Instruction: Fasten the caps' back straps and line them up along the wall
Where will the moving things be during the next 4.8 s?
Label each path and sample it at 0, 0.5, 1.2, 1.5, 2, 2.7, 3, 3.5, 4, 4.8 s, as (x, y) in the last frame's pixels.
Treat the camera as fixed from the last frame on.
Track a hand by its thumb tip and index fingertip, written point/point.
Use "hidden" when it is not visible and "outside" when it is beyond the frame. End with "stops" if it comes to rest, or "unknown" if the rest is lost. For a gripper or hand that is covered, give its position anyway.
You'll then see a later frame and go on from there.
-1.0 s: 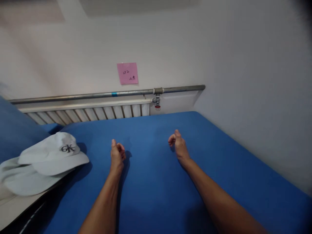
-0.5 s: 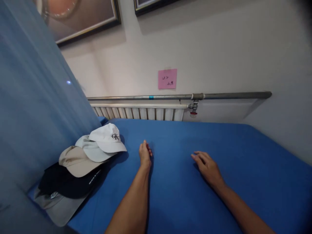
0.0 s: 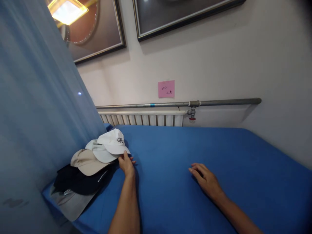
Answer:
white CK baseball cap: (115, 142) (150, 129) (181, 196) (184, 183) (190, 169) (187, 169) (179, 166) (181, 163) (186, 166) (186, 166)
left hand: (125, 150)/(125, 154) (144, 151)/(143, 150) (161, 154)/(160, 153) (157, 150)/(158, 144) (176, 180)/(179, 177) (172, 164)/(175, 163) (171, 165)/(172, 166) (173, 164)/(169, 163) (175, 172)/(172, 170) (178, 171)/(175, 171)
right hand: (189, 167)/(191, 174) (194, 167)/(193, 168) (191, 185)/(182, 172) (198, 173)/(192, 165) (204, 164)/(201, 159) (219, 207)/(207, 202) (189, 160)/(182, 163) (186, 166)/(184, 172) (183, 174)/(183, 179) (181, 174)/(181, 176)

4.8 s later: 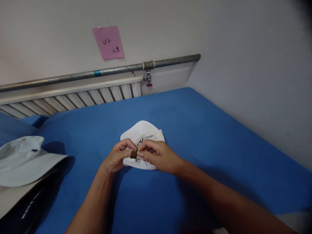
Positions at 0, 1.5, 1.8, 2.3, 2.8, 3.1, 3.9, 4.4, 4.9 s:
white CK baseball cap: (142, 143) (139, 147) (139, 147) (138, 147) (138, 147) (138, 149) (139, 160) (138, 161) (138, 167)
left hand: (135, 151)/(133, 151) (135, 153)/(135, 152) (106, 143)/(126, 149) (132, 166)/(125, 168) (134, 167)/(127, 169) (132, 170)/(127, 171) (124, 164)/(124, 165) (119, 164)/(125, 166) (118, 164)/(122, 162)
right hand: (138, 155)/(139, 156) (144, 160)/(140, 156) (143, 158)/(139, 153) (141, 166)/(140, 161) (138, 168)/(141, 168) (137, 167)/(142, 169) (154, 162)/(154, 162) (151, 153)/(149, 149) (158, 176)/(147, 164)

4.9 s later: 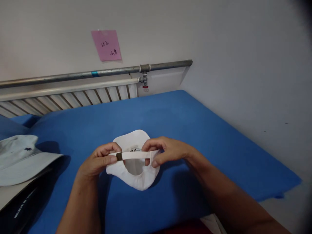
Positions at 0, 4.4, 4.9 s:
white CK baseball cap: (135, 160) (112, 168) (110, 172)
right hand: (154, 167)/(143, 157) (145, 156)/(141, 154) (144, 157)/(137, 154)

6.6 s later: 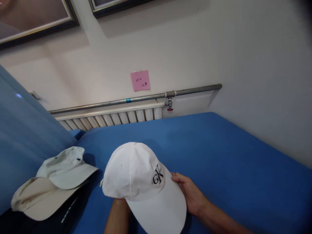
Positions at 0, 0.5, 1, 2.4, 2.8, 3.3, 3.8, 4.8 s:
white CK baseball cap: (144, 185) (139, 188) (148, 172) (165, 174) (167, 176) (166, 175) (168, 175) (170, 179)
right hand: (170, 179)/(169, 177) (170, 182)/(168, 179) (176, 171)/(173, 165) (186, 156)/(179, 155) (188, 155)/(183, 153) (186, 151)/(183, 151) (184, 153)/(182, 154) (184, 151)/(181, 151)

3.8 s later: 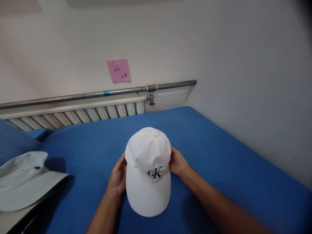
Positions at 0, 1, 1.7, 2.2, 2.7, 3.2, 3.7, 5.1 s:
white CK baseball cap: (148, 170) (149, 173) (147, 173) (135, 165) (139, 155) (143, 157) stops
left hand: (127, 155)/(132, 152) (129, 154)/(134, 151) (126, 155)/(131, 153) (115, 153)/(118, 150) (117, 147)/(120, 145) (125, 155)/(122, 151) (121, 161)/(122, 162) (127, 170)/(126, 173)
right hand: (163, 146)/(161, 147) (163, 145)/(160, 144) (163, 145)/(161, 147) (158, 167)/(155, 163) (160, 159)/(158, 156) (163, 159)/(159, 155) (171, 159)/(167, 160) (164, 158)/(162, 153)

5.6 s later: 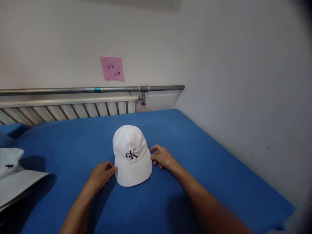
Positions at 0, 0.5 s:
right hand: (152, 157)/(149, 150) (158, 150)/(158, 146)

